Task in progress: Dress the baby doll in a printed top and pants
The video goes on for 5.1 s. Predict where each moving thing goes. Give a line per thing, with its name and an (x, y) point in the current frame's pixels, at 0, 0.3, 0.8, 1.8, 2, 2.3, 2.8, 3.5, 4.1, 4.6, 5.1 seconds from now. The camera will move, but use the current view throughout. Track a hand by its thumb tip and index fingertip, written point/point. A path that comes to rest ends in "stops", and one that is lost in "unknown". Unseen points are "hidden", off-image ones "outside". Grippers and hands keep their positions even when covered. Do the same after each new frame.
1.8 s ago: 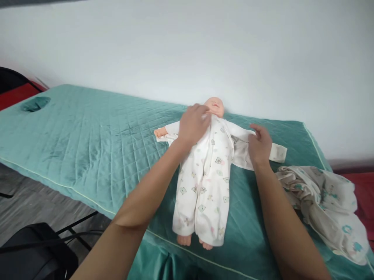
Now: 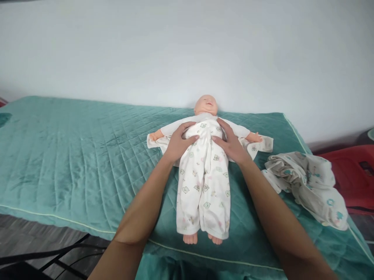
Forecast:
cream baby pants with grey print: (204, 177) (203, 185) (202, 187) (204, 191) (204, 193) (205, 189) (204, 182) (204, 185) (203, 192) (202, 196) (202, 196)
left hand: (199, 136)/(195, 124) (196, 136)/(196, 131) (189, 131)/(189, 133) (195, 156)/(187, 153) (195, 156)/(186, 153) (194, 161)/(189, 152) (195, 157)/(190, 145) (199, 178)/(192, 162) (191, 182)/(188, 185) (192, 189)/(190, 186) (194, 208)/(188, 198)
right hand: (212, 137)/(216, 120) (206, 139)/(211, 125) (203, 146)/(212, 149) (221, 153)/(230, 168) (218, 159)/(229, 174) (220, 157)/(227, 166) (214, 161)/(221, 156) (218, 163)/(224, 167) (210, 172)/(217, 175) (207, 202)/(218, 205) (211, 194)/(214, 193)

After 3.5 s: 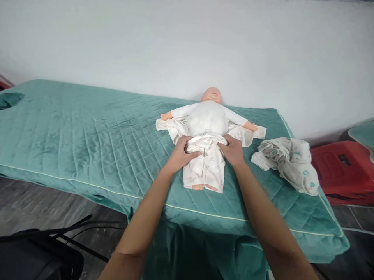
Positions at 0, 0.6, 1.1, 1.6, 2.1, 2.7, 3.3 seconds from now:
cream baby pants with grey print: (205, 162) (204, 165) (203, 168) (202, 168) (206, 170) (204, 176) (208, 206)
left hand: (201, 153)/(195, 141) (195, 155)/(192, 158) (196, 160)/(194, 159) (197, 174)/(192, 168) (203, 195)/(198, 161) (198, 191)/(197, 164) (176, 263)/(191, 220)
right hand: (217, 142)/(222, 147) (211, 149)/(217, 153) (207, 171)/(216, 174) (211, 166)/(213, 167) (211, 177)/(213, 174) (207, 194)/(215, 183) (233, 200)/(223, 200)

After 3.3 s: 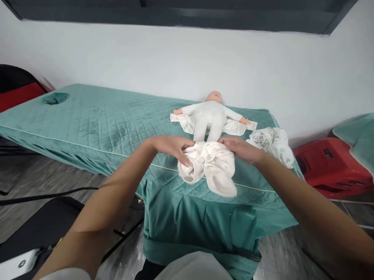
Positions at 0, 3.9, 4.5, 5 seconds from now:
baby doll: (210, 115) (153, 106) stops
cream baby top with faint print: (234, 127) (234, 127) (210, 118) (237, 127)
cream baby pants with grey print: (208, 165) (188, 140) (199, 134) (221, 130)
left hand: (190, 167)/(197, 159) (142, 101)/(144, 110) (202, 130)/(209, 125) (221, 118)/(225, 115)
right hand: (221, 142)/(217, 152) (166, 93)/(174, 92) (217, 110)/(217, 111) (241, 120)/(235, 120)

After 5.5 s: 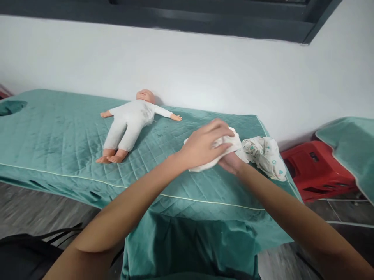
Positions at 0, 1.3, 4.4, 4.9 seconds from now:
cream baby top with faint print: (222, 146) outside hidden hidden
cream baby pants with grey print: (205, 162) outside hidden hidden
left hand: (224, 142)/(230, 132) outside unknown

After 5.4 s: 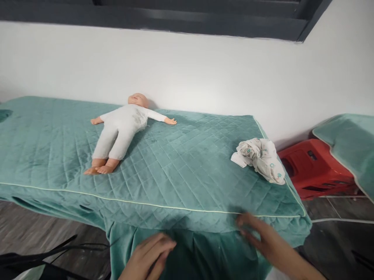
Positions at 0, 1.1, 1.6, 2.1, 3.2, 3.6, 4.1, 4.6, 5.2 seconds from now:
white baby top with teal print: (248, 153) (208, 156) (215, 162) (210, 153) (212, 154) (199, 145) (203, 128) (202, 148) (200, 159)
white baby pants with teal print: (269, 164) (213, 146) (216, 145) (281, 134) (277, 167) (271, 170) stops
left hand: (168, 256)/(180, 247) (195, 146)/(194, 146) (199, 148)/(195, 152) (187, 142)/(185, 145) (193, 143)/(194, 142) (200, 117)/(200, 119) (152, 105)/(159, 98) unknown
right hand: (243, 232)/(238, 228) (214, 143)/(214, 134) (200, 152)/(202, 141) (270, 132)/(285, 127) (244, 156)/(254, 143) (200, 118)/(203, 117) (236, 114)/(232, 110) (247, 125)/(239, 122) (203, 143)/(210, 137)

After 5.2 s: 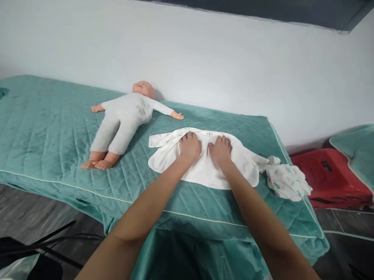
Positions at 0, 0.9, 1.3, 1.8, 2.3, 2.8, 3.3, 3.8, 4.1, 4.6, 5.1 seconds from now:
white baby top with teal print: (206, 159) (208, 147) (209, 145) (209, 144) (214, 145) (215, 145) (213, 144) (213, 144) (214, 144) (208, 144) (210, 144)
left hand: (199, 141)/(194, 134) (202, 128)/(196, 123) (203, 129)/(195, 124) (197, 144)/(197, 136) (171, 131)/(168, 123) (171, 135)/(168, 132) (195, 155)/(198, 153) (173, 141)/(172, 138) (176, 144)/(175, 138) (188, 149)/(189, 142) (187, 149)/(188, 143)
right hand: (212, 143)/(220, 137) (212, 131)/(219, 125) (211, 132)/(220, 126) (205, 152)/(211, 140) (187, 123)/(191, 116) (189, 128)/(191, 121) (204, 128)/(206, 120) (198, 120)/(199, 115) (190, 128)/(189, 124) (225, 131)/(226, 125) (253, 139)/(255, 135)

